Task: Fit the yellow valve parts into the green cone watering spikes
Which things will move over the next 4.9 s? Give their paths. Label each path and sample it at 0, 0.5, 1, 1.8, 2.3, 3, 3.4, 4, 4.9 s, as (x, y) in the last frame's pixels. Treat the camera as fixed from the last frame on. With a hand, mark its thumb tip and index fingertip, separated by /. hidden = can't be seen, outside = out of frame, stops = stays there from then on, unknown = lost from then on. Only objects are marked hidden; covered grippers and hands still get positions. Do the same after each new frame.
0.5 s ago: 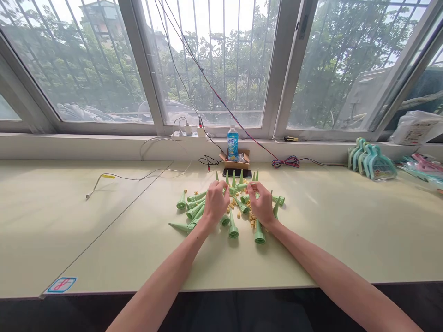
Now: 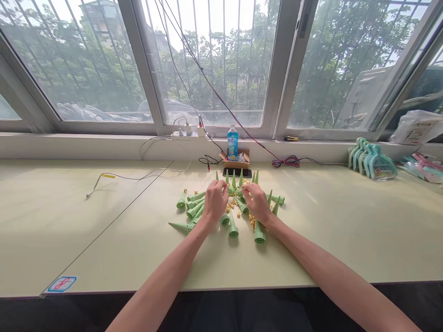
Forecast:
green cone watering spike: (236, 192) (235, 192) (235, 192) (235, 190) (238, 192) (234, 183) (226, 181) (221, 180) (222, 179)
left hand: (225, 187)/(229, 188) (226, 187)/(230, 189) (228, 186)/(231, 188) (227, 183)/(229, 184) (231, 183)/(231, 186) (240, 187)/(237, 191) (232, 180)/(229, 187) (225, 177)/(225, 184) (226, 177)/(226, 185)
right hand: (244, 190)/(240, 191) (245, 189)/(240, 192) (245, 188)/(242, 193) (242, 188)/(240, 176) (235, 197)/(235, 186) (235, 196)/(237, 188) (237, 194)/(239, 184) (227, 218)/(229, 210) (227, 221)/(226, 202)

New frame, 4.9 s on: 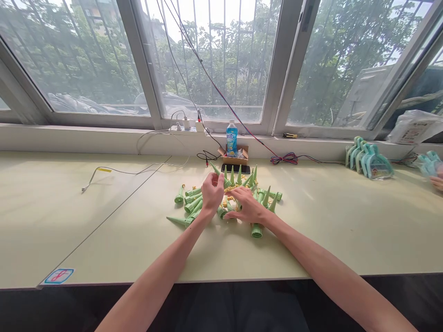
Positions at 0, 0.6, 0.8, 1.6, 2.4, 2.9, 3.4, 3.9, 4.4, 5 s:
right hand: (224, 217)/(223, 197) (232, 201)/(225, 200) (230, 201)/(225, 202) (229, 201)/(226, 201) (232, 200)/(226, 201) (230, 201)/(227, 203) (231, 195)/(226, 195) (236, 187)/(230, 188) (240, 185)/(235, 185) (239, 187)/(234, 187)

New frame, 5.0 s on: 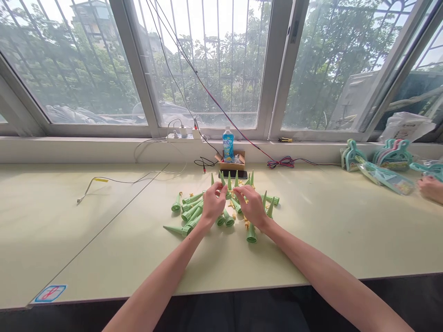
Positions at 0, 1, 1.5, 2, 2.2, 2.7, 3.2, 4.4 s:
green cone watering spike: (224, 184) (228, 185) (228, 186) (227, 186) (227, 186) (228, 187) (230, 187) (231, 200)
left hand: (228, 185)/(227, 191) (236, 191)/(232, 190) (237, 192)/(233, 189) (235, 190)/(232, 190) (235, 190)/(232, 190) (233, 188)/(230, 191) (237, 189)/(234, 191) (234, 187)/(232, 191)
right hand: (236, 192)/(231, 193) (240, 190)/(235, 192) (241, 190)/(236, 190) (236, 193)/(234, 194) (236, 193)/(234, 196) (236, 193)/(236, 199) (239, 190)/(243, 203) (240, 191)/(240, 200)

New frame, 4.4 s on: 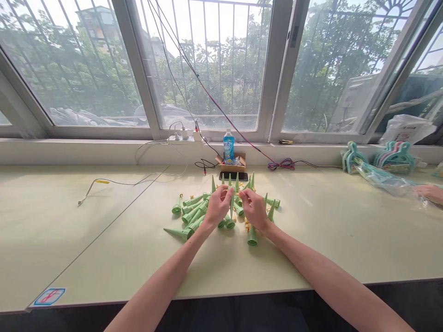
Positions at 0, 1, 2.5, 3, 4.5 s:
green cone watering spike: (232, 202) (231, 202) (234, 194) (236, 193) (234, 195)
left hand: (235, 189)/(233, 193) (234, 186)/(233, 191) (233, 186)/(236, 205) (236, 190)/(235, 200) (233, 187)/(232, 200)

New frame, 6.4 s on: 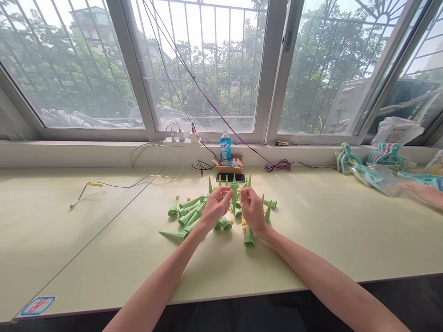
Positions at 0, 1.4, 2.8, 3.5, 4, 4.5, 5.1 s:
left hand: (236, 191)/(234, 192) (230, 189)/(229, 194) (236, 196)/(236, 190) (237, 199)/(230, 179) (231, 188)/(232, 193) (240, 198)/(234, 188) (226, 185)/(227, 189)
right hand: (243, 191)/(240, 197) (243, 191)/(241, 197) (242, 191)/(247, 204) (240, 193)/(242, 204) (238, 194)/(236, 201) (241, 191)/(246, 204) (241, 192)/(239, 200)

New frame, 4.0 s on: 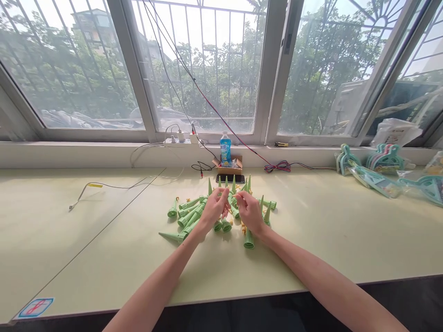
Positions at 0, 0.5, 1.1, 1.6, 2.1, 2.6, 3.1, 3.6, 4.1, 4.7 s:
green cone watering spike: (233, 198) (232, 196) (231, 192) (228, 195) (234, 198) (235, 187) (233, 191) (234, 198) (231, 195) (231, 191)
left hand: (231, 189)/(232, 193) (240, 199)/(234, 189) (226, 186)/(226, 190) (225, 185)/(231, 191) (235, 193)/(232, 185) (230, 189)/(223, 180) (222, 187)/(222, 188) (234, 191)/(233, 194) (239, 201)/(233, 192) (235, 193)/(230, 185)
right hand: (238, 195)/(235, 202) (241, 192)/(246, 205) (241, 193)/(239, 201) (238, 195)/(234, 199) (241, 193)/(242, 204) (243, 190)/(244, 203) (243, 191)/(240, 199) (240, 193)/(238, 200) (240, 192)/(242, 205) (237, 194)/(237, 202)

